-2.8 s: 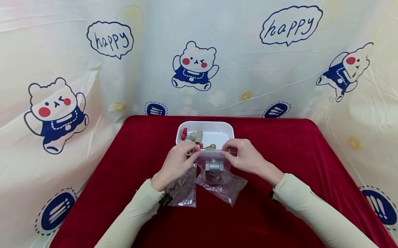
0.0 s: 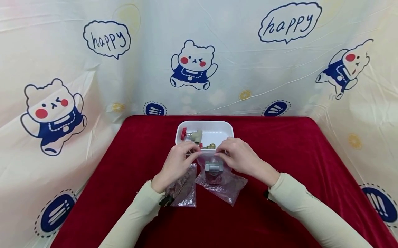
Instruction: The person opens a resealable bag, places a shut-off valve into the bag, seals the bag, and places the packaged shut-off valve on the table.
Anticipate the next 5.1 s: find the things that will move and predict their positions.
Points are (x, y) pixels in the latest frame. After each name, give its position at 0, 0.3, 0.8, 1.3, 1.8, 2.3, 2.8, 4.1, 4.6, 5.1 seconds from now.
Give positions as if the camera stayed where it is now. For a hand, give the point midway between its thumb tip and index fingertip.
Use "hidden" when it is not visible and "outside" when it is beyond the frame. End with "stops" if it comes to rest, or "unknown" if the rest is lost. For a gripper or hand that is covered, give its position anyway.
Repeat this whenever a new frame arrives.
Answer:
clear zip bag containing silver valve: (214, 167) (214, 168) (219, 167) (234, 162) (250, 150) (261, 143) (268, 140) (272, 139) stops
left hand: (196, 154) (196, 155) (199, 153) (200, 155) (203, 167) (203, 172) (203, 171) stops
right hand: (210, 155) (211, 157) (217, 155) (233, 147) (250, 136) (262, 129) (270, 127) (244, 142) (226, 166) (222, 169)

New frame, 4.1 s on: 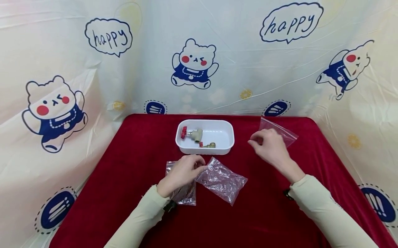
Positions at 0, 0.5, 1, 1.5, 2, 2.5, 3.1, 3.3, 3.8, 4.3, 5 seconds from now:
clear resealable plastic bag: (222, 180) (222, 180) (222, 180) (222, 181) (221, 180) (222, 181) (224, 181) (224, 181) (225, 174) (219, 162) (210, 160)
left hand: (201, 167) (201, 169) (200, 169) (201, 170) (201, 170) (202, 169) (201, 167) (200, 166) (200, 164) (199, 156) (195, 155)
right hand: (245, 141) (226, 165) (223, 168) (221, 170) (220, 171) (224, 171) (226, 170) (226, 169) (226, 164) (223, 161) (218, 174)

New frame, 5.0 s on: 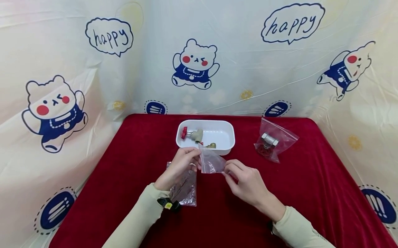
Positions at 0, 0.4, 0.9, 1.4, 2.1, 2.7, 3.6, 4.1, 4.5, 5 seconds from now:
clear resealable plastic bag: (212, 161) (213, 168) (217, 174) (220, 172) (221, 170) (222, 171) (223, 171) (220, 171) (219, 173) (223, 170)
left hand: (196, 155) (201, 155) (210, 161) (212, 160) (213, 163) (215, 165) (213, 165) (208, 165) (210, 165) (203, 162)
right hand: (219, 174) (214, 176) (208, 167) (210, 164) (213, 164) (214, 165) (214, 166) (217, 165) (216, 163) (223, 163)

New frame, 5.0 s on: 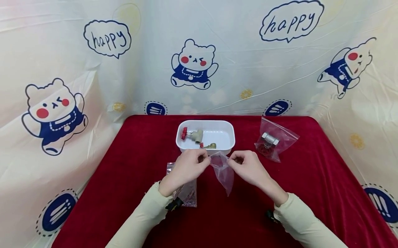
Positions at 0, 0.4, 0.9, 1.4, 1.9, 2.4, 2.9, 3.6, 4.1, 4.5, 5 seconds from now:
clear resealable plastic bag: (223, 171) (226, 170) (221, 164) (220, 168) (220, 166) (218, 171) (215, 170) (214, 173) stops
left hand: (203, 163) (216, 173) (215, 170) (208, 166) (212, 163) (212, 174) (217, 163) (214, 164) (213, 169) stops
right hand: (222, 163) (219, 162) (221, 162) (225, 167) (217, 166) (222, 168) (220, 173) (219, 171) (220, 139) (215, 136) (208, 145)

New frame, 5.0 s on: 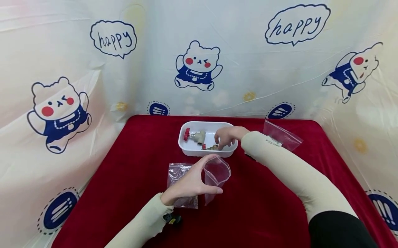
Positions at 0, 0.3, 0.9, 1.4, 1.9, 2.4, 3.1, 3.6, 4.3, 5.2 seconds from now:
clear resealable plastic bag: (216, 178) (217, 176) (217, 174) (217, 172) (217, 169) (217, 167) stops
small brass valve with red handle: (211, 147) (211, 146) (211, 147) (211, 146) (213, 144) (216, 141) (218, 137) (221, 135) (225, 133) (222, 145)
left hand: (214, 171) (216, 170) (215, 168) (216, 167) (215, 164) (215, 162) (217, 160) (215, 158) stops
right hand: (211, 147) (210, 149) (213, 148) (212, 148) (212, 148) (212, 145) (213, 139) (215, 134) (219, 130) (215, 143)

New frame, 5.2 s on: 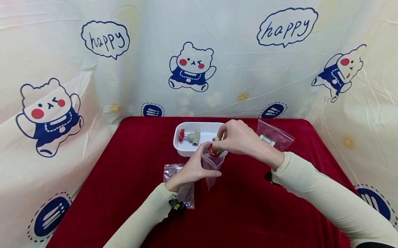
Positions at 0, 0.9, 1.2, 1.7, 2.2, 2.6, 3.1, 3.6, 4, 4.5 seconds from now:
clear resealable plastic bag: (212, 165) (211, 166) (211, 167) (210, 172) (208, 176) (208, 177) (209, 176) (209, 172) stops
small brass valve with red handle: (216, 146) (213, 156) (211, 157) hidden hidden hidden hidden (209, 169) stops
left hand: (210, 156) (212, 158) (213, 158) (212, 156) (212, 158) (212, 159) (212, 158) (208, 150) (203, 153) (202, 155)
right hand: (210, 144) (209, 157) (209, 156) (207, 159) (206, 161) (205, 162) (205, 162) (207, 163) (208, 180) (213, 169)

